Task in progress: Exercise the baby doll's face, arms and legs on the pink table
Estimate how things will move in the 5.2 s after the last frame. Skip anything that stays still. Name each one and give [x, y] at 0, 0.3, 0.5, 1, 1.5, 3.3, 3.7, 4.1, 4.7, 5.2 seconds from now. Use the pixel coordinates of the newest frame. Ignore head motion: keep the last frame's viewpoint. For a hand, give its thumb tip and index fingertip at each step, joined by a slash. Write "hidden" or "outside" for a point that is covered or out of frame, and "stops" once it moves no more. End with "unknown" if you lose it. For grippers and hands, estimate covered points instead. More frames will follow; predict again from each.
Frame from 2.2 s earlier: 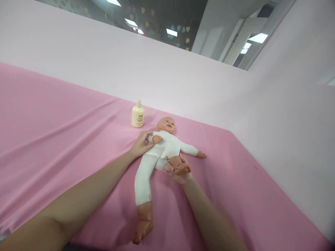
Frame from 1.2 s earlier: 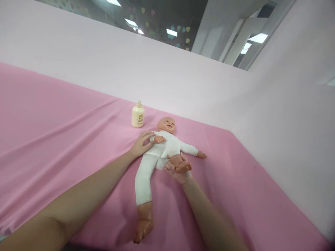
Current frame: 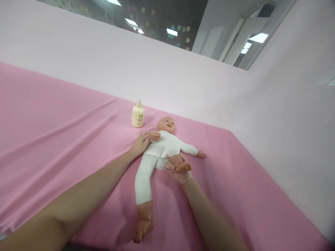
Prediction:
left hand: [150, 136]/[156, 134] [149, 135]/[155, 134] [150, 136]/[155, 135] [152, 143]/[158, 136] [153, 145]/[158, 135] [143, 130]/[143, 127] unknown
right hand: [179, 149]/[173, 162] [178, 149]/[171, 161] [178, 150]/[171, 161] [178, 150]/[170, 159] [178, 149]/[170, 160] [176, 197]/[156, 194] [178, 205]/[156, 194] [177, 187]/[160, 190] [181, 152]/[172, 158] [179, 150]/[170, 156]

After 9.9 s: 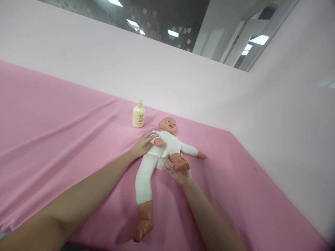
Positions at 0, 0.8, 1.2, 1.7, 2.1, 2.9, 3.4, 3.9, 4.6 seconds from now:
left hand: [153, 141]/[158, 136] [153, 141]/[158, 136] [153, 141]/[158, 136] [153, 140]/[159, 136] [153, 141]/[158, 136] [147, 134]/[145, 128] [149, 136]/[150, 132] [152, 140]/[158, 136] [151, 137]/[152, 132]
right hand: [178, 152]/[168, 157] [178, 152]/[168, 157] [178, 151]/[169, 157] [178, 152]/[168, 156] [178, 151]/[168, 156] [178, 198]/[158, 193] [185, 176]/[169, 179] [177, 153]/[169, 158] [177, 164]/[163, 170]

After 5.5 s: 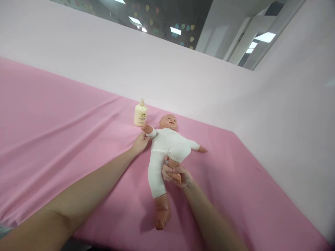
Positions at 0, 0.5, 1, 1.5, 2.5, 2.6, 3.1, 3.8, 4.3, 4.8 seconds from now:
left hand: [151, 135]/[151, 132] [149, 135]/[151, 132] [145, 133]/[147, 129] [146, 133]/[147, 129] [147, 133]/[148, 129] [147, 133]/[148, 129] [147, 134]/[148, 128] [150, 135]/[153, 130] [154, 139]/[159, 135] [150, 133]/[151, 128]
right hand: [172, 170]/[166, 160] [170, 175]/[166, 164] [169, 180]/[165, 167] [169, 180]/[165, 168] [169, 179]/[167, 169] [170, 179]/[166, 169] [171, 181]/[166, 172] [179, 173]/[164, 176] [177, 152]/[172, 158] [174, 181]/[156, 177]

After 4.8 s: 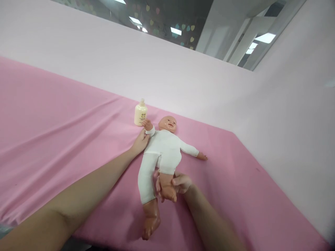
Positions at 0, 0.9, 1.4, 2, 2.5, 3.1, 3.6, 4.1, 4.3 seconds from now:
left hand: [150, 133]/[151, 129] [153, 140]/[158, 135] [150, 133]/[149, 129] [152, 138]/[157, 134] [150, 140]/[158, 135] [151, 140]/[158, 134] [153, 139]/[158, 133] stops
right hand: [174, 181]/[155, 177] [178, 151]/[170, 155] [178, 180]/[162, 177] [183, 156]/[170, 157] [178, 152]/[168, 153] [178, 153]/[168, 153] stops

